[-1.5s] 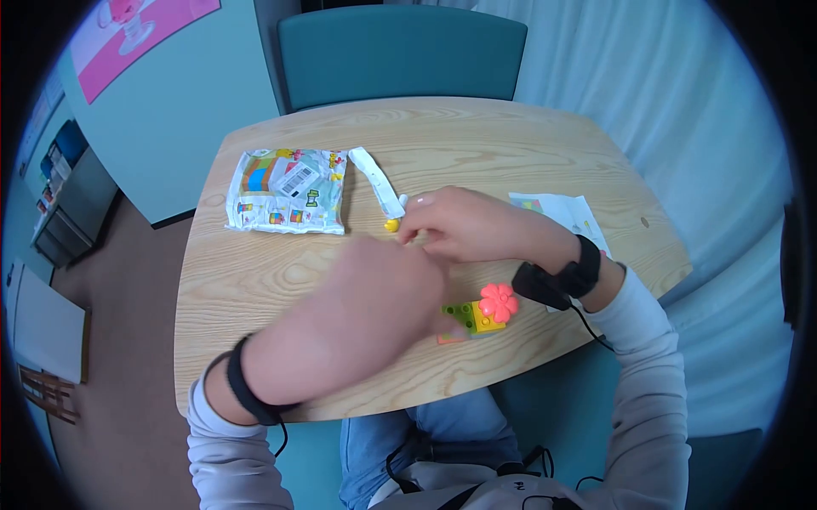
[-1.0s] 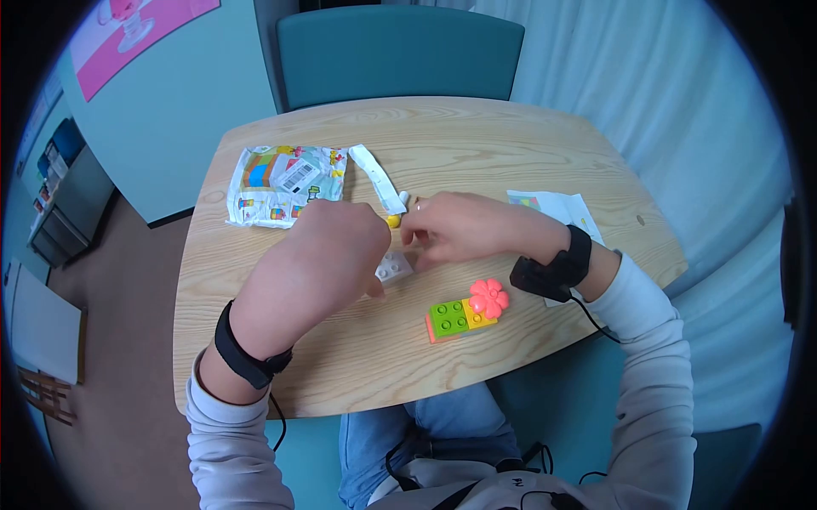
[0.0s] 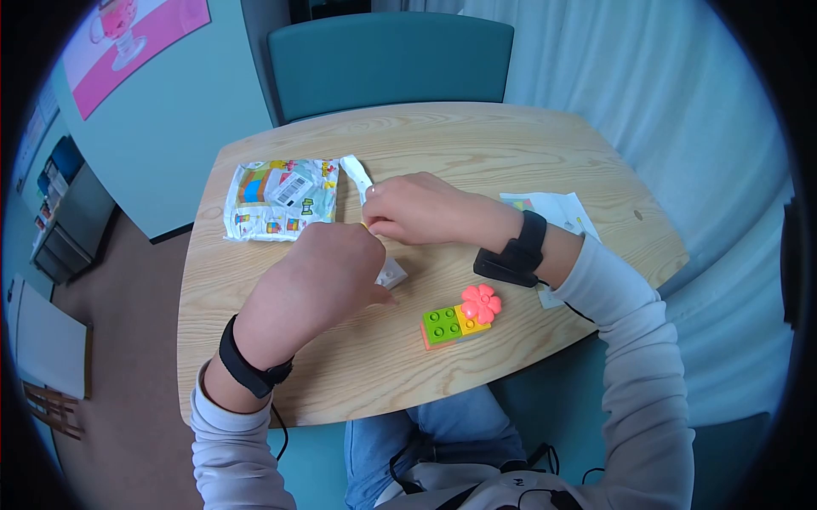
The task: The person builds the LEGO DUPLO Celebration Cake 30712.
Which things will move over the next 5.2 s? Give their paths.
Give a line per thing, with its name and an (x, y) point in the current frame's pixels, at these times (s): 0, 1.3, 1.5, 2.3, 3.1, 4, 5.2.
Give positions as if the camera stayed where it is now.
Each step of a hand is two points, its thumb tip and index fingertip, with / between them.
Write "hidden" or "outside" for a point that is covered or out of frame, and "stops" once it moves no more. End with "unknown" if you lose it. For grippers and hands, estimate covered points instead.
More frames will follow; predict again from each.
white toy candle with yellow flame: (366, 227) (471, 294) (459, 302) (454, 304) (440, 326) (424, 334) (419, 339)
left hand: (380, 302)/(355, 276) (425, 353)/(405, 299) (429, 351)/(402, 307) (431, 350)/(402, 314) (412, 325)/(392, 315) (403, 329)/(395, 311) (398, 322)/(393, 316)
right hand: (381, 231)/(381, 222) (474, 308)/(474, 288) (462, 321)/(468, 298) (466, 312)/(468, 301) (441, 340)/(458, 317) (426, 343)/(444, 322) (424, 345)/(429, 317)

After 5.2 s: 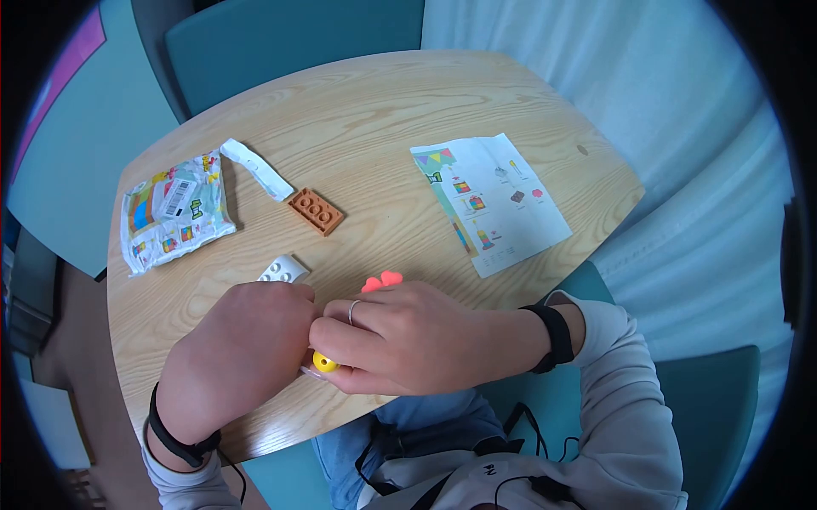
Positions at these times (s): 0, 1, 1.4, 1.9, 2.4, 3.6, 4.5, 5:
white toy candle with yellow flame: (324, 362) (352, 325) (369, 313) stops
green, yellow, coral and blue brick stack: hidden (349, 334) (363, 318) (378, 322) stops
left hand: (300, 340)/(292, 336) (345, 369)/(300, 333) (340, 357)/(299, 330) (390, 348)/(353, 275) (114, 188)/(91, 189) (195, 293)/(171, 236) (198, 314)/(186, 248) (208, 321)/(191, 245)
right hand: (333, 366)/(327, 336) (342, 343)/(361, 325) (364, 341)/(380, 315) (525, 452)/(523, 448) (515, 451)/(501, 437) (495, 469)/(480, 462) (482, 466)/(479, 458) (477, 461)/(473, 450)

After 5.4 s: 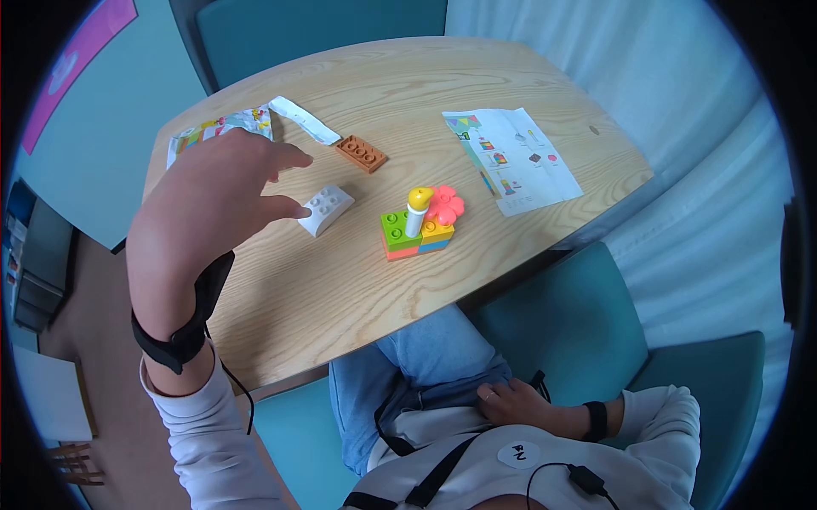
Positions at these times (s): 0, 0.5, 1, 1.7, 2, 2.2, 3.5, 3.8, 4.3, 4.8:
left hand: (293, 210)/(298, 155) (320, 224)/(319, 185) (318, 214)/(324, 184) stops
right hand: (492, 411)/(494, 402) (510, 417)/(498, 397) (499, 406)/(496, 397) (487, 405)/(486, 394) (485, 407)/(482, 396) (485, 407)/(480, 395) (483, 409)/(478, 399) (483, 409)/(477, 400) (501, 400)/(498, 386) (394, 214)/(412, 179)

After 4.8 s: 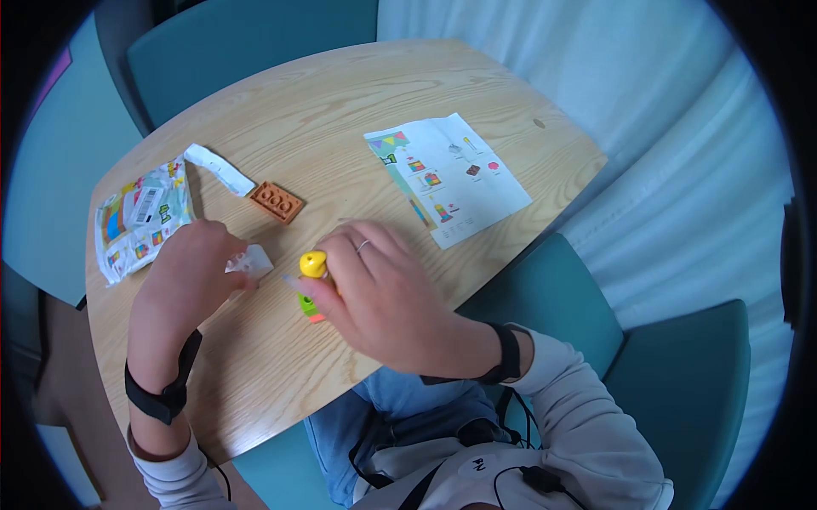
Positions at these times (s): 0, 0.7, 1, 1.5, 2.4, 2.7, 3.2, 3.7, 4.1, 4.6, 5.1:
white toy candle with yellow flame: (314, 270) (314, 267) (301, 258) (312, 265) (223, 236) (223, 250) stops
left hand: (243, 284)/(243, 251) (242, 281)/(241, 251) (241, 283)/(237, 254) (241, 283)/(232, 256) (238, 298)/(220, 256) (235, 297)/(218, 266) (233, 298)/(219, 257) (257, 324)/(237, 248) (338, 333)/(305, 261) (356, 305)/(333, 246) (375, 289)/(343, 245)
right hand: (306, 288)/(317, 246) (293, 278)/(317, 258) (287, 271)/(314, 261) (296, 280)/(313, 263) (219, 238)/(231, 213) (223, 253)/(228, 244) (230, 221)/(242, 188) (338, 125)/(361, 104) (300, 189)/(304, 155) (299, 196)/(289, 180) (305, 219)/(293, 191)

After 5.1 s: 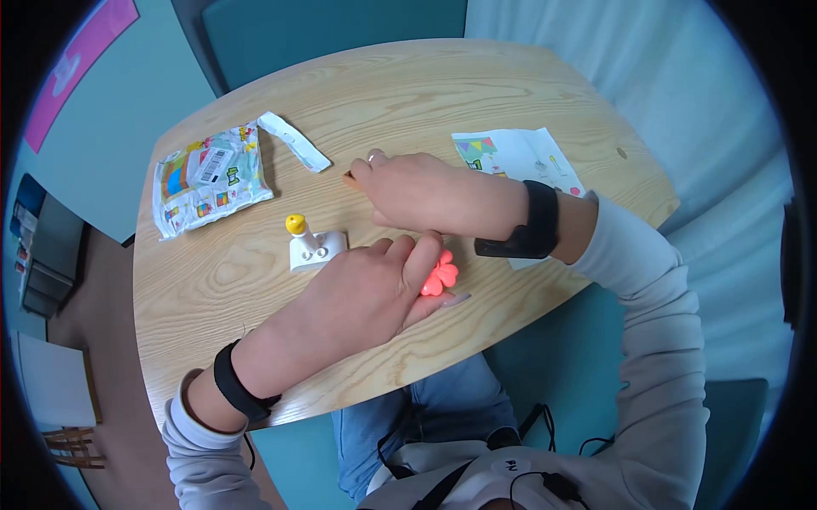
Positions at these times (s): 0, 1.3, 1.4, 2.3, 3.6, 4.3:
pink flower piece: (439, 273) (401, 232) (413, 242) (414, 233) (434, 291) (423, 298)
brown flat plate: (351, 180) (424, 303) (426, 299) (412, 316) (385, 307) (377, 306)
left hand: (446, 300)/(421, 249) (448, 270)/(401, 203) (439, 258)/(399, 213) (429, 256)/(397, 209) (418, 325)/(391, 275) (392, 320)/(386, 285)
right hand: (383, 210)/(374, 179) (433, 282)/(423, 264) (439, 268)/(431, 253) (421, 340)/(470, 306) (442, 294)/(424, 263) (437, 293)/(413, 272)

